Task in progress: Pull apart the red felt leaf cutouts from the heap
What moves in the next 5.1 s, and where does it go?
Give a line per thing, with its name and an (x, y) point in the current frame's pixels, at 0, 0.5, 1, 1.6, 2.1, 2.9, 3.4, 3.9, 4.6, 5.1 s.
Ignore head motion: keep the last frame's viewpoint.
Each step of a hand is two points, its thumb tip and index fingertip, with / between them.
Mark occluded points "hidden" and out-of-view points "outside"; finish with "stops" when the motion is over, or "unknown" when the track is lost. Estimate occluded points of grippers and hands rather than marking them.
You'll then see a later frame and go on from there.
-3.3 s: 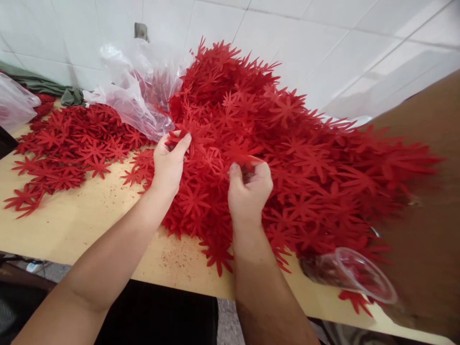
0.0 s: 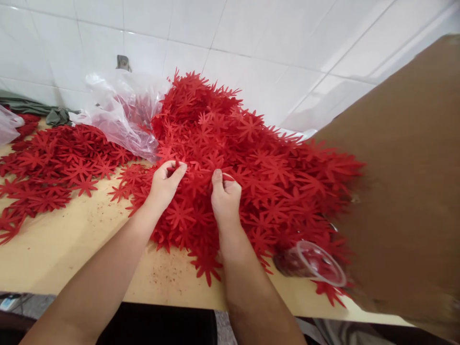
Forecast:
stack of red felt leaf cutouts: (176, 167) (189, 172) (187, 170) (165, 160) (201, 180) (191, 170) (193, 170) (188, 169) (168, 162) (196, 173)
left hand: (187, 166)/(185, 169) (191, 169)/(189, 170) (184, 165)/(179, 166) (176, 159)/(172, 158) (208, 181)/(202, 178) (196, 171)/(195, 160) (194, 171)/(196, 162) (202, 172)/(197, 169) (182, 158)/(176, 161) (203, 173)/(198, 174)
right hand: (215, 169)/(218, 190) (188, 183)/(191, 178) (190, 182)/(193, 174) (216, 170)/(211, 189) (192, 183)/(196, 188) (204, 180)/(198, 174) (203, 175)/(204, 177) (213, 173)/(214, 194) (213, 174)/(211, 182) (205, 180)/(203, 170)

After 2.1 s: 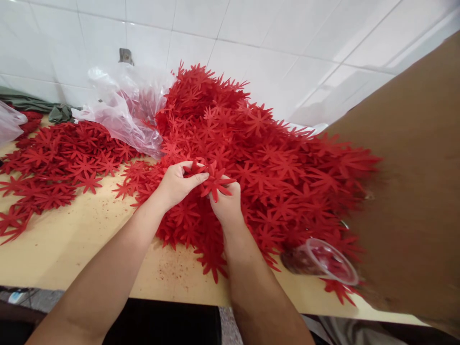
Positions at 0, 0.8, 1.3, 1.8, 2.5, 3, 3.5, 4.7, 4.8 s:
stack of red felt leaf cutouts: (208, 176) (197, 166) (199, 166) (194, 165) (174, 158) (203, 169) (204, 168) (215, 173) (214, 172)
left hand: (215, 177)/(209, 174) (203, 166)/(202, 156) (200, 167)/(203, 158) (209, 168)/(204, 164) (188, 154)/(182, 157) (210, 169)/(204, 170) (219, 167)/(207, 170) (223, 176)/(216, 177) (222, 175)/(217, 172)
right hand: (199, 179)/(203, 184) (211, 176)/(205, 170) (210, 171)/(210, 173) (221, 169)/(221, 190) (221, 169)/(218, 178) (212, 176)/(210, 166) (228, 168)/(226, 190) (222, 168)/(222, 184) (218, 170)/(219, 183)

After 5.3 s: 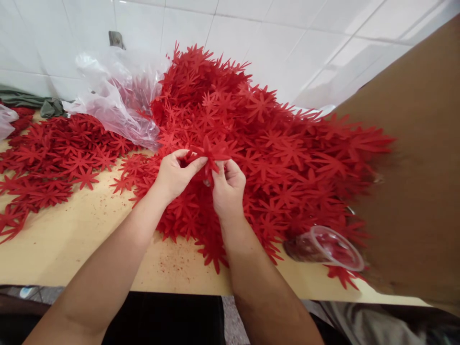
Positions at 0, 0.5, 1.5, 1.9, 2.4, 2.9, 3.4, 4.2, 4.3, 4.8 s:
stack of red felt leaf cutouts: (206, 155) (181, 153) (204, 157) (204, 160) (196, 159) (201, 159) (203, 158) (185, 150) (194, 150) (206, 161)
left hand: (213, 158)/(201, 163) (195, 150)/(183, 156) (207, 163)/(203, 169) (213, 163)/(207, 160) (202, 153)/(195, 162) (205, 163)/(200, 167) (211, 163)/(205, 164) (185, 148)/(183, 152) (193, 150)/(190, 156) (206, 166)/(204, 168)
right hand: (215, 161)/(211, 171) (227, 156)/(229, 156) (210, 162)/(216, 152) (225, 157)/(220, 176) (198, 167)/(199, 164) (211, 164)/(210, 154) (219, 158)/(219, 175) (216, 159)/(214, 170) (214, 159)/(212, 175) (213, 163)/(207, 164)

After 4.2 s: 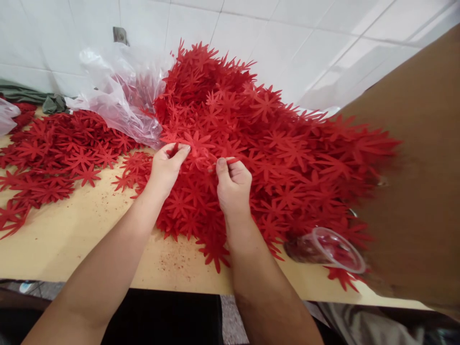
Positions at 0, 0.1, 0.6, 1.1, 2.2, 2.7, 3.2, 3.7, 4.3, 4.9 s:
stack of red felt leaf cutouts: (188, 149) (197, 149) (209, 159) (208, 159) (213, 168) (212, 168) (195, 163) (210, 160) (204, 159) (188, 153)
left hand: (189, 146)/(186, 150) (196, 148)/(193, 154) (209, 164)/(207, 167) (213, 162)/(209, 164) (217, 175)/(213, 162) (214, 173)/(209, 168) (188, 141)/(206, 151) (212, 155)/(214, 162) (198, 157)/(199, 154) (190, 160)/(196, 145)
right hand: (220, 158)/(217, 169) (218, 158)/(215, 174) (217, 161)/(211, 163) (220, 158)/(224, 183) (239, 153)/(239, 160) (226, 157)/(223, 153) (187, 172)/(196, 157) (217, 159)/(211, 172) (220, 158)/(218, 162) (223, 156)/(220, 174)

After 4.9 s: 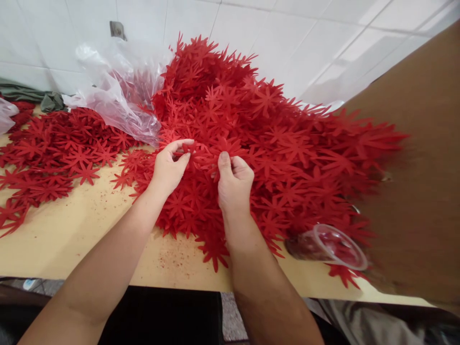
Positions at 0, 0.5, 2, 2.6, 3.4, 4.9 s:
stack of red felt leaf cutouts: (187, 150) (201, 154) (205, 164) (200, 158) (204, 155) (199, 154)
left hand: (189, 157)/(194, 142) (198, 157)/(201, 147) (210, 153)/(192, 171) (198, 154)/(194, 157) (197, 155)/(201, 144) (198, 156)/(193, 155)
right hand: (222, 152)/(218, 171) (204, 161)/(203, 160) (214, 156)/(213, 160) (220, 153)/(221, 161) (207, 160)/(211, 155) (219, 154)/(213, 153)

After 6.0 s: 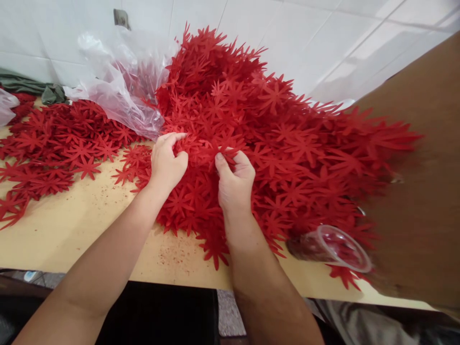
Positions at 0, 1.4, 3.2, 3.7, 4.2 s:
left hand: (177, 154)/(185, 137) (142, 144)/(151, 133) (222, 138)/(232, 149) unknown
right hand: (216, 152)/(218, 154) (210, 160)/(210, 150) (256, 124)/(225, 133) (247, 81)/(220, 88) (234, 104)/(182, 95)

